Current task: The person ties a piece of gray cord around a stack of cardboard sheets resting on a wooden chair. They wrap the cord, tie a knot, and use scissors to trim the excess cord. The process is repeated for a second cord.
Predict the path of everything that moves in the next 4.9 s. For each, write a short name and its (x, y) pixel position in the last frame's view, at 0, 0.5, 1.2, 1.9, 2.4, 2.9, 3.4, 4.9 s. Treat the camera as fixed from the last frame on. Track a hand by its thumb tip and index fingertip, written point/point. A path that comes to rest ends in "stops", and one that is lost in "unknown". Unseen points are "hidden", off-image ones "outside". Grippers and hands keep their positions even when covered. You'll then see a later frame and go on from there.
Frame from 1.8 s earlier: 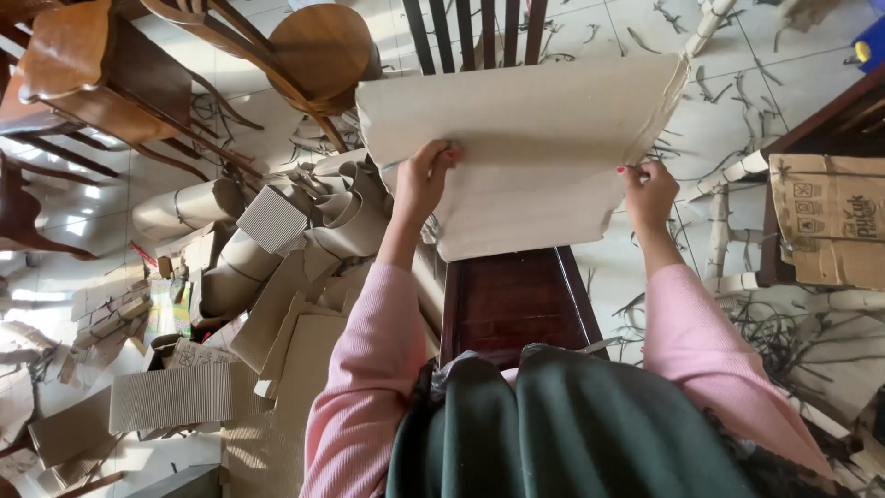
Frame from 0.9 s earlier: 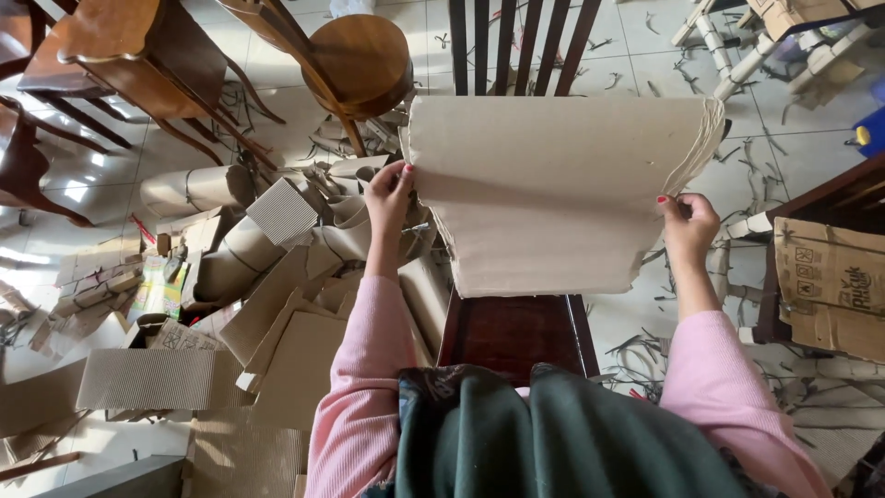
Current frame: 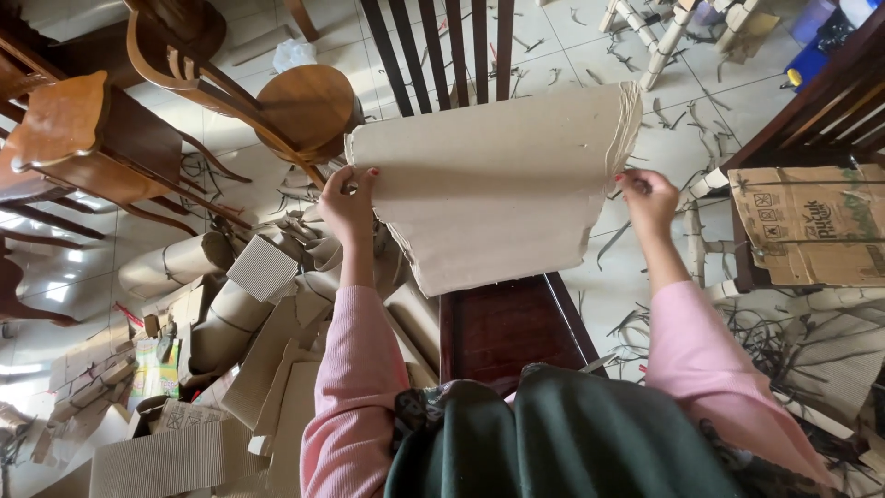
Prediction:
gray knotted cord: (622, 176) (665, 183) (514, 156) (505, 161) (461, 186) (434, 195) (417, 196) (423, 206)
left hand: (377, 171)/(352, 168) (374, 177)/(355, 175) (364, 187)/(355, 175) (459, 171)/(463, 177) (462, 172)/(463, 179) (426, 175)/(427, 182) (402, 200)/(395, 198) (412, 207)/(418, 204)
right hand: (622, 176)/(627, 173) (674, 175)/(671, 165) (527, 155)/(536, 160) (530, 159)/(531, 163) (461, 183)/(464, 194) (434, 202)/(435, 213) (391, 210)/(392, 219) (422, 194)/(429, 192)

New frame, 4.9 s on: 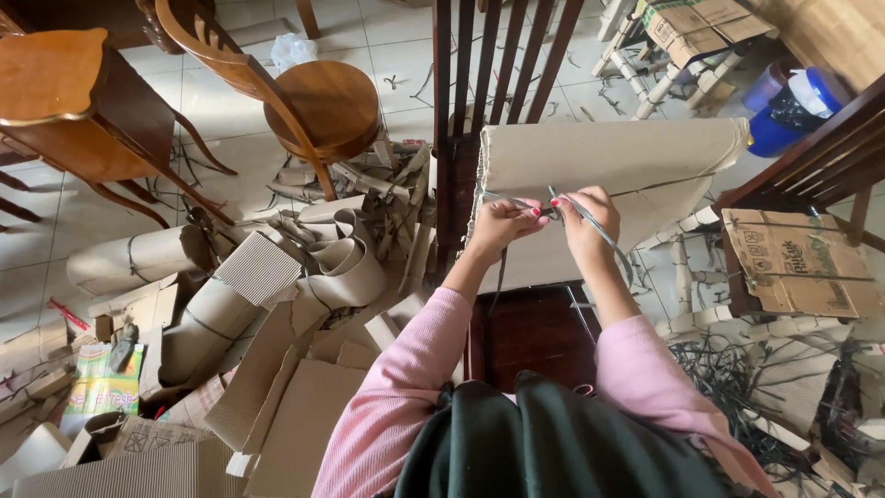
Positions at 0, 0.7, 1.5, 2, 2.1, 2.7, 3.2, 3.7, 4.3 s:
gray knotted cord: (550, 210) (566, 210) (573, 204) (565, 206) (553, 204) (550, 186) (549, 183) (560, 189) (536, 180)
left hand: (537, 210)/(536, 208) (544, 213)/(541, 215) (535, 203)/(532, 204) (529, 198)/(526, 199) (529, 194)/(528, 194) (524, 184)/(525, 183) (528, 182)/(525, 182) (513, 191)/(513, 190) (457, 184)/(467, 179)
right hand: (556, 198)/(564, 197) (549, 202)/(554, 196) (610, 234)/(594, 239) (546, 268)/(552, 258) (534, 279)/(541, 265) (538, 261)/(552, 243) (523, 194)/(548, 177) (527, 200)/(522, 203) (475, 200)/(475, 196)

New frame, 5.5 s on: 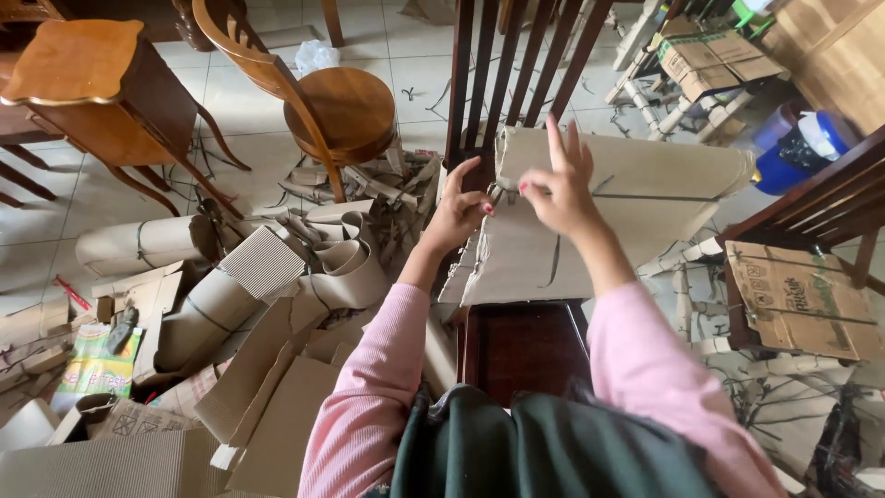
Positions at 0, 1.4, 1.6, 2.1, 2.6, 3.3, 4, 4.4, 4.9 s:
gray knotted cord: (532, 194) (539, 207) (546, 205) (537, 206) (544, 207) (548, 207) (550, 205) (551, 204) (558, 205)
left hand: (492, 205)/(492, 205) (500, 219)/(505, 225) (510, 217)/(522, 216) (509, 223)/(517, 220) (502, 231)/(510, 232) (496, 232)/(505, 232) (476, 195)/(475, 195) (486, 212)/(483, 214) (476, 240)/(484, 227)
right hand: (524, 182)/(525, 190) (532, 226)/(527, 239) (524, 241)/(516, 253) (542, 219)/(545, 208) (515, 225)/(510, 215) (501, 219)/(507, 205) (548, 213)/(544, 221) (531, 233)/(534, 228) (495, 237)/(492, 241)

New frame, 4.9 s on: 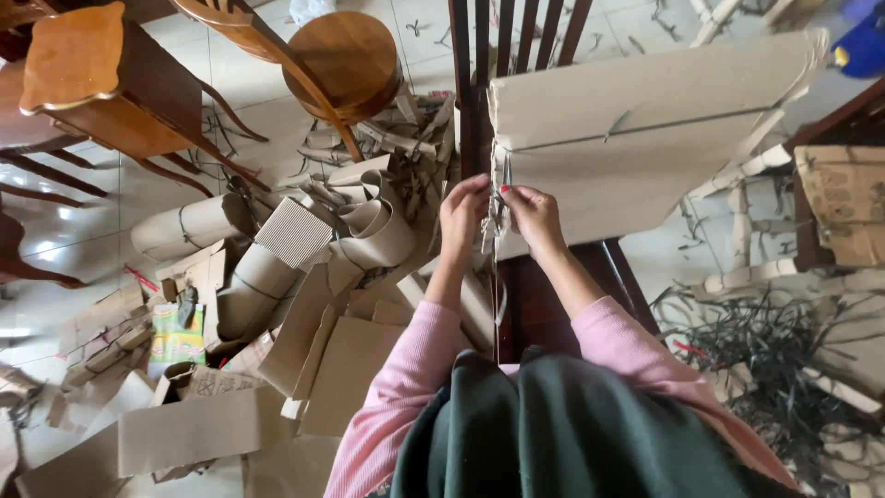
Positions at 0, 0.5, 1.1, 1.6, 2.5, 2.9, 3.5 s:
gray knotted cord: (567, 141) (561, 141) (544, 125) (553, 135) (586, 146) (587, 147) (598, 134)
black-handled scissors: hidden (666, 337) (649, 347) (668, 321) (532, 218) (543, 218) (571, 207)
left hand: (478, 194)/(486, 178) (472, 178)/(482, 182) (491, 183)/(501, 187) (469, 186)/(480, 194) (487, 189)/(501, 193) (494, 192)/(507, 199) (556, 200)/(565, 197)
right hand: (500, 188)/(498, 192) (599, 280)/(597, 273) (617, 352)/(618, 364) (639, 323)/(631, 337) (541, 221)/(546, 250) (567, 215)/(564, 248) (541, 250)/(560, 254)

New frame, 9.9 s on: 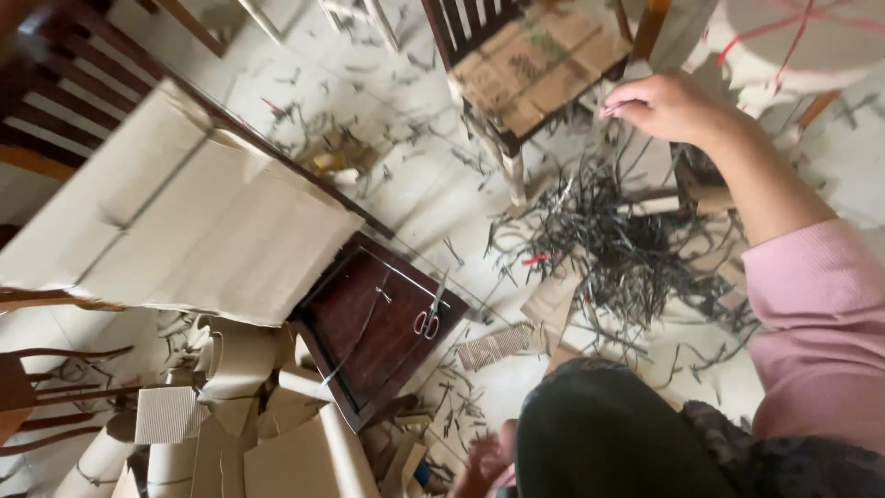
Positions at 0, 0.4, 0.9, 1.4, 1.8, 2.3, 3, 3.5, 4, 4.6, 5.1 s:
gray cord length: (603, 131) (514, 155) (519, 137) (388, 266) (316, 304) (272, 325) (260, 344) (295, 335) (277, 354) (283, 363) (315, 388)
left hand: (477, 438)/(504, 456) (438, 233)/(394, 176) (472, 262)/(493, 266) (377, 247)/(386, 216) (323, 287)/(331, 256) (250, 312)/(262, 292) (270, 332)/(285, 309) (291, 320)/(305, 302) (289, 334)/(299, 319) (312, 358)/(315, 348) (336, 383)/(323, 363)
right hand: (621, 112)/(603, 112) (554, 115)/(520, 111) (527, 12)/outside (334, 209)/(309, 220) (234, 250)/(204, 259) (312, 333)/(283, 332) (268, 358)/(275, 350) (286, 356)/(295, 343) (281, 372)/(268, 390) (312, 382)/(311, 394) (289, 426)/(285, 429)

